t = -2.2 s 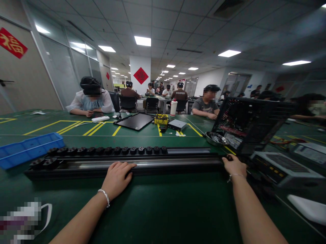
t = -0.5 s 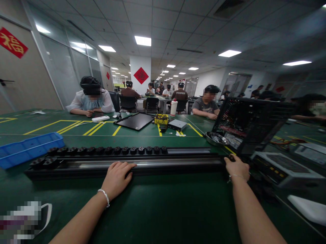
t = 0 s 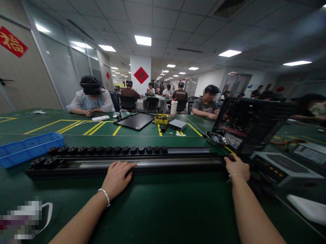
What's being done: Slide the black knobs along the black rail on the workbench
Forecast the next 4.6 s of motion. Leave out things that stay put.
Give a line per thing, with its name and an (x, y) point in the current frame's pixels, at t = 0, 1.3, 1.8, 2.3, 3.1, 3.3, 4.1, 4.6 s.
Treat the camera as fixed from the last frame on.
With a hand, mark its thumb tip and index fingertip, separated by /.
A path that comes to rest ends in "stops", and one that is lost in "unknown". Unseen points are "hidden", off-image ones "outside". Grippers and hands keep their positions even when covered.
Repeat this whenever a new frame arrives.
black round knob: (231, 158) (233, 158) (237, 160) (239, 161) hidden hidden hidden hidden
left hand: (131, 172)/(136, 166) (131, 172)/(136, 166) (131, 172)/(136, 166) (130, 172)/(136, 166) (131, 172)/(137, 165) (132, 171)/(137, 165) (127, 165)/(129, 156) (96, 160)/(80, 156)
right hand: (225, 156)/(232, 156) (227, 157)/(232, 157) (232, 158)/(237, 159) (239, 164)/(244, 160) (222, 155)/(223, 148) (193, 154)/(194, 146) (157, 164)/(157, 156) (158, 164)/(158, 156)

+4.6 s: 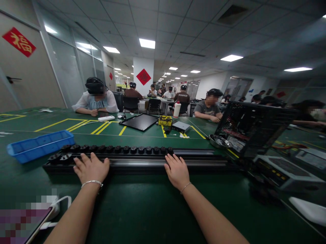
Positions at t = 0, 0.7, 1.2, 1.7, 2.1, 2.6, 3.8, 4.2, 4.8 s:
left hand: (107, 158)/(92, 154) (96, 157)/(78, 157) (95, 157)/(74, 156) (93, 156)/(72, 150) (90, 158)/(72, 152) (89, 158)/(73, 154) (92, 158)/(79, 154) (91, 157)/(82, 154) (87, 156)/(83, 153)

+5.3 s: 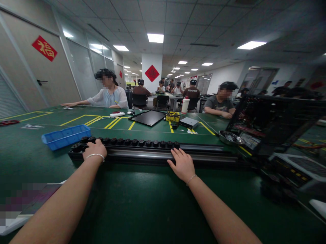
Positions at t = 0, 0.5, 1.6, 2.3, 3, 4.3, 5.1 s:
black round knob with metal insert: (85, 148) (86, 148) (86, 147) hidden hidden (97, 147) (100, 148)
left hand: (101, 146)/(99, 144) (100, 146)/(98, 145) (103, 146)/(101, 145) (106, 147)/(101, 147) stops

